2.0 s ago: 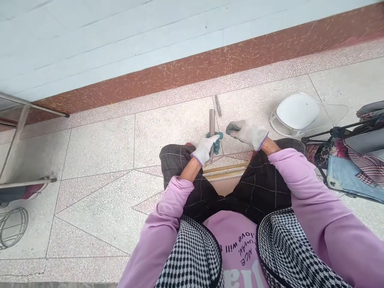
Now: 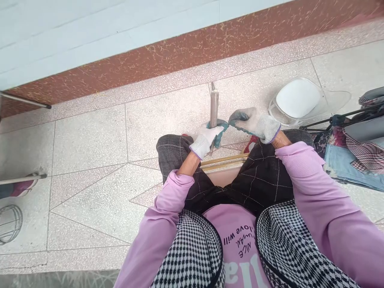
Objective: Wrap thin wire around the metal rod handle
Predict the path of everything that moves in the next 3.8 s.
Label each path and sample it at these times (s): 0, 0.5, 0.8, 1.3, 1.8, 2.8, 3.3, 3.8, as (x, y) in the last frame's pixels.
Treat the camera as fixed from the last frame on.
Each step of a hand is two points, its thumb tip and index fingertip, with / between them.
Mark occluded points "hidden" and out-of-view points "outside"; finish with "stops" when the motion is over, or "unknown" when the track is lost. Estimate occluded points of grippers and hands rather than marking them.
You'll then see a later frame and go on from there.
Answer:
long metal rod: (214, 117) (220, 117) (230, 125) (212, 117) (202, 117) (203, 134) (200, 139) (210, 145)
left hand: (225, 126)/(224, 126) (229, 127)/(226, 128) (229, 131)/(227, 132) (225, 128)/(224, 128) (217, 127)/(214, 126) (217, 131)/(211, 134) (213, 135)/(212, 133) (222, 143)/(213, 147)
right hand: (235, 123)/(229, 125) (233, 125)/(229, 126) (231, 127)/(230, 129) (242, 115)/(240, 115) (248, 116)/(245, 118) (219, 122)/(215, 119) (262, 94)/(260, 91) (223, 138)/(218, 138)

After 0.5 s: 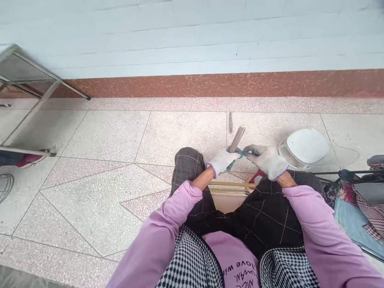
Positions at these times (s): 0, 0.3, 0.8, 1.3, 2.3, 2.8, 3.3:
long metal rod: (235, 144) (244, 153) (230, 142) (221, 140) (218, 155) (214, 159) (220, 166)
left hand: (242, 155)/(239, 155) (241, 158)/(240, 159) (240, 155)/(239, 154) (233, 152)/(230, 150) (231, 155)/(226, 157) (227, 158)/(226, 156) (232, 168)/(223, 170)
right hand: (247, 154)/(242, 154) (244, 155)/(243, 157) (256, 147)/(254, 147) (262, 150)/(258, 150) (236, 148)/(232, 145) (279, 135)/(277, 132) (238, 164)/(233, 162)

